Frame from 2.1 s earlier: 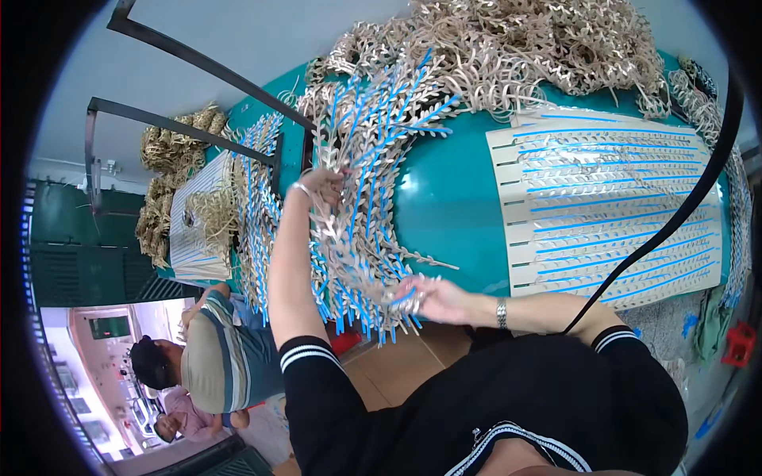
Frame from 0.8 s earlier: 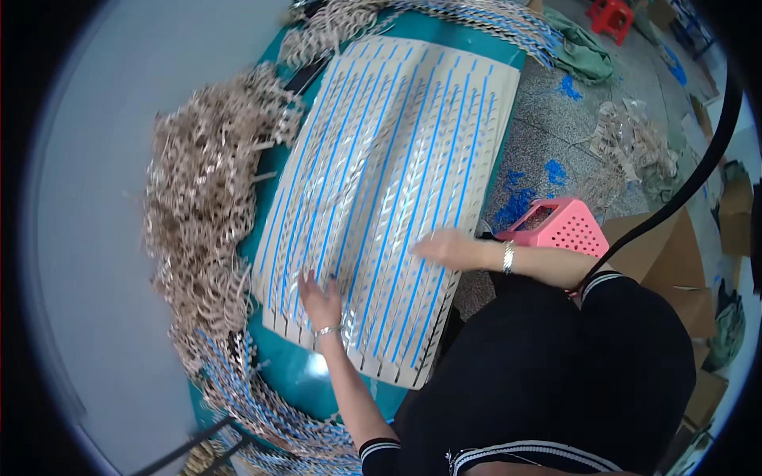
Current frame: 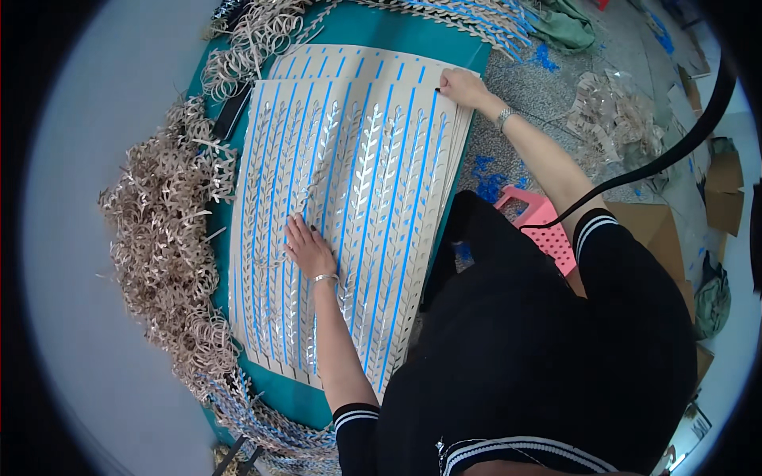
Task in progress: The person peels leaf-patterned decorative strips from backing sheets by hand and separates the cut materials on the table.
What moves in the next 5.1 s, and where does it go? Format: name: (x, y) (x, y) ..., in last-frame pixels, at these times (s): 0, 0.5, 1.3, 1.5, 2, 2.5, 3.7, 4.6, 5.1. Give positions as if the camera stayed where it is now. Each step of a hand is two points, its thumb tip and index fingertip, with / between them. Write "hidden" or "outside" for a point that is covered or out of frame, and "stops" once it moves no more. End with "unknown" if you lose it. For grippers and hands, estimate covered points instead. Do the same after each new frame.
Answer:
beige leaf-cut sheet with blue stripes: (342, 214) (345, 162) (343, 183) (341, 203) (349, 196) (357, 202) (377, 221) (316, 268) (319, 253)
bunch of leaf-shaped strips with blue backing: hidden hidden hidden hidden (419, 134) (427, 144) (408, 405) (296, 425) (312, 398)
left hand: (316, 232)/(298, 216) (325, 204)/(311, 186) (435, 76)/(433, 85) (430, 82)/(432, 88) (365, 152)/(381, 150) (381, 139)/(390, 130) outside outside outside
right hand: (441, 88)/(445, 84) (475, 93)/(480, 93) (444, 83)/(442, 89) (446, 81)/(438, 86) (465, 76)/(459, 84) (434, 84)/(446, 78) (449, 60)/(458, 57) (342, 383)/(328, 369) (366, 319)/(363, 319)

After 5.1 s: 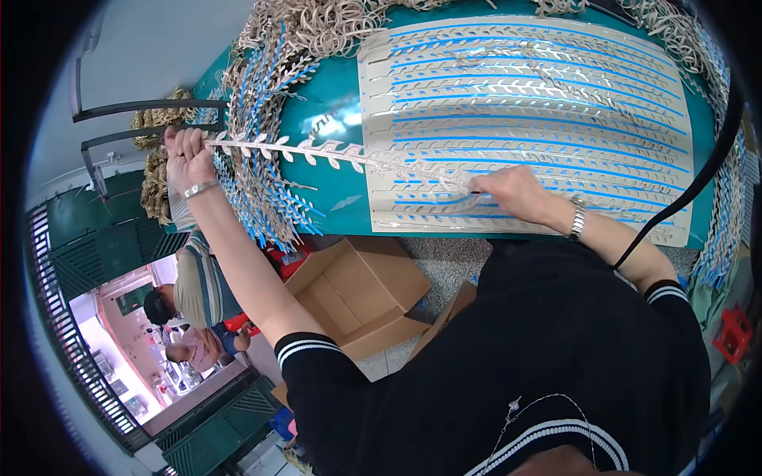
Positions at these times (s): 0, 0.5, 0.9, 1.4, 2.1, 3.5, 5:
beige leaf-cut sheet with blue stripes: (530, 119) (536, 125) (533, 129) (533, 129) (533, 129) (553, 136) (540, 132)
bunch of leaf-shaped strips with blue backing: (339, 155) (315, 166) (299, 188) (296, 197) (306, 278) (351, 254) hidden
left hand: (166, 141)/(164, 138) (136, 181)/(137, 182) (95, 175)/(96, 178) (111, 219)/(114, 229) (116, 265)/(119, 271) (185, 334)/(184, 334) unknown
right hand: (494, 192)/(492, 188) (590, 185)/(585, 173) (276, 163)/(317, 173) (262, 183)/(299, 178) (279, 262)/(286, 270) (721, 163)/(723, 165) (488, 216)/(483, 200)

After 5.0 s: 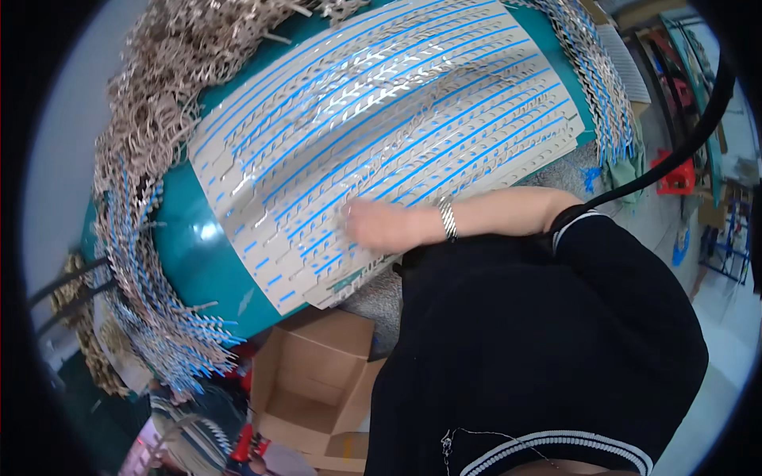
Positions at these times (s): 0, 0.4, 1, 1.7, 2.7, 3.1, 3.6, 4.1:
beige leaf-cut sheet with blue stripes: (387, 137) (387, 137) (408, 123) (418, 115) (424, 121) (411, 131) (396, 154) (420, 153)
bunch of leaf-shaped strips with blue backing: hidden (222, 241) (470, 120) (477, 129) (462, 111) (318, 226) (236, 300) (236, 305)
right hand: (369, 242)/(357, 231) (463, 170)/(463, 157) (566, 113)/(571, 111) (568, 88)/(560, 85) (513, 116)/(510, 81) (500, 143)/(494, 106) (524, 91)/(504, 89) (383, 229)/(364, 215)

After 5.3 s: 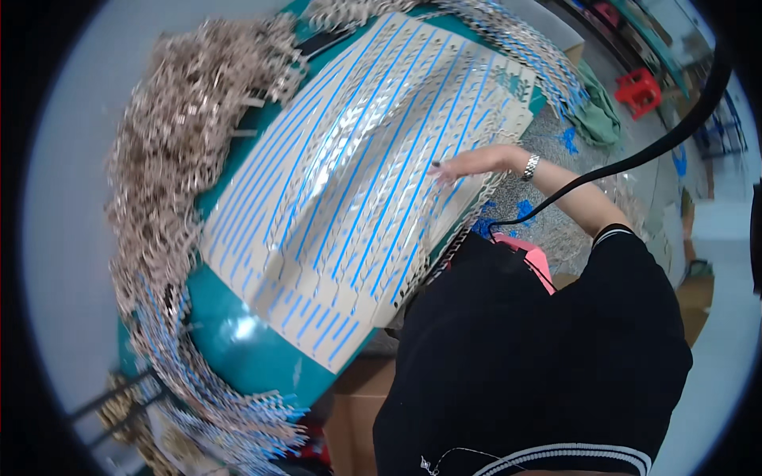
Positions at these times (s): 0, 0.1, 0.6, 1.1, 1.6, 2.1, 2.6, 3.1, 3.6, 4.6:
beige leaf-cut sheet with blue stripes: (387, 167) (387, 167) (397, 132) (397, 120) (381, 131) (384, 143) (393, 146) (376, 153) (370, 177) (385, 177)
bunch of leaf-shaped strips with blue backing: hidden hidden (266, 240) (404, 121) (390, 137) (377, 142) (334, 218) (315, 221) (309, 279) (343, 290)
left hand: (185, 458)/(188, 454) (149, 432)/(151, 426) (157, 157)/(165, 160) (455, 60)/(449, 73) (445, 62)/(437, 66) (326, 148)/(323, 152) (217, 280)/(241, 286) (231, 266)/(251, 269) (238, 334)/(250, 341) (236, 353)/(247, 361)
right hand: (453, 183)/(437, 169) (460, 148)/(446, 144) (498, 55)/(495, 51) (456, 53)/(455, 58) (442, 55)/(438, 59) (463, 53)/(458, 57) (432, 73)/(419, 58) (373, 178)/(348, 172) (352, 90)/(346, 95) (454, 139)/(444, 138)

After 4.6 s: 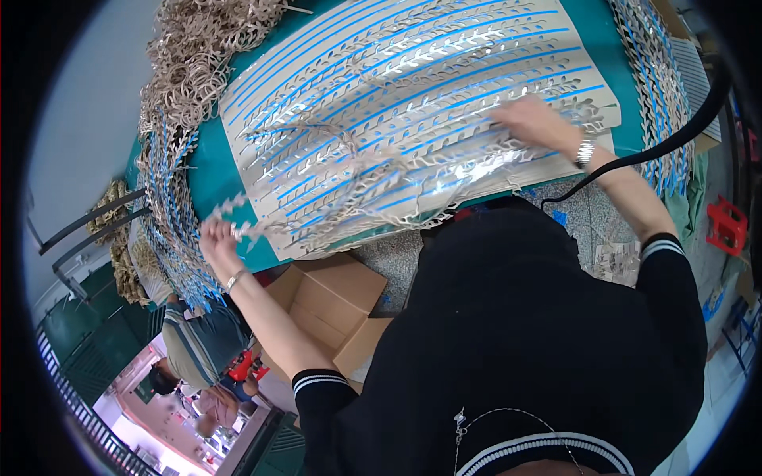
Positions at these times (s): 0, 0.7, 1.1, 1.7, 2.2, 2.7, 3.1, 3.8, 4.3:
beige leaf-cut sheet with blue stripes: (411, 119) (417, 128) (410, 130) (409, 130) (430, 129) (419, 134) (427, 134) (370, 158) (405, 134)
bunch of leaf-shaped strips with blue backing: (321, 196) (294, 201) (293, 192) (308, 193) (265, 251) (245, 332) (220, 332) (190, 309) (186, 382)
left hand: (203, 212)/(208, 222) (161, 235)/(172, 242) (169, 230)/(179, 240) (173, 224)/(183, 233) (165, 312)/(162, 307) (123, 408)/(122, 410) (105, 410)/(104, 414) (103, 413)/(102, 417) (150, 463)/(151, 467)
right hand: (508, 127)/(498, 119) (396, 162)/(358, 153) (429, 127)/(415, 126) (462, 142)/(452, 121) (484, 162)/(480, 157) (489, 161)/(482, 154) (490, 156)/(485, 145) (302, 245)/(273, 211) (319, 229)/(320, 226)

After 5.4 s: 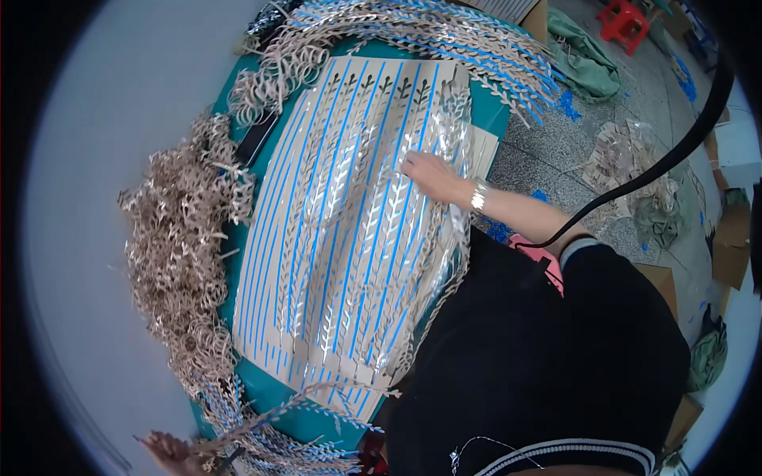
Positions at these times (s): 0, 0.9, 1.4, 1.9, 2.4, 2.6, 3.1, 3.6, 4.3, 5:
beige leaf-cut sheet with blue stripes: (363, 214) (366, 204) (343, 234) (327, 264) (355, 247) (353, 249) (362, 242) (360, 235) (366, 243) (372, 248)
bunch of leaf-shaped strips with blue backing: (286, 407) (303, 335) (320, 331) (321, 301) (332, 264) (330, 255) (331, 225) (335, 229) (322, 307) (323, 327)
left hand: (159, 448)/(157, 438) (205, 294)/(221, 297) (315, 189)/(326, 196) (319, 162)/(316, 165) (275, 268)/(278, 268) (268, 250)/(277, 250) (286, 211)/(297, 204) (279, 223)/(285, 217) (256, 361)/(261, 360) (264, 412)/(270, 413)
right hand: (421, 175)/(413, 168) (436, 67)/(439, 64) (370, 102)/(373, 108) (330, 156)/(323, 162) (406, 101)/(402, 103) (386, 104)/(381, 98) (376, 188)/(372, 183) (386, 181)/(384, 180) (400, 122)/(395, 122) (402, 243)/(398, 240)

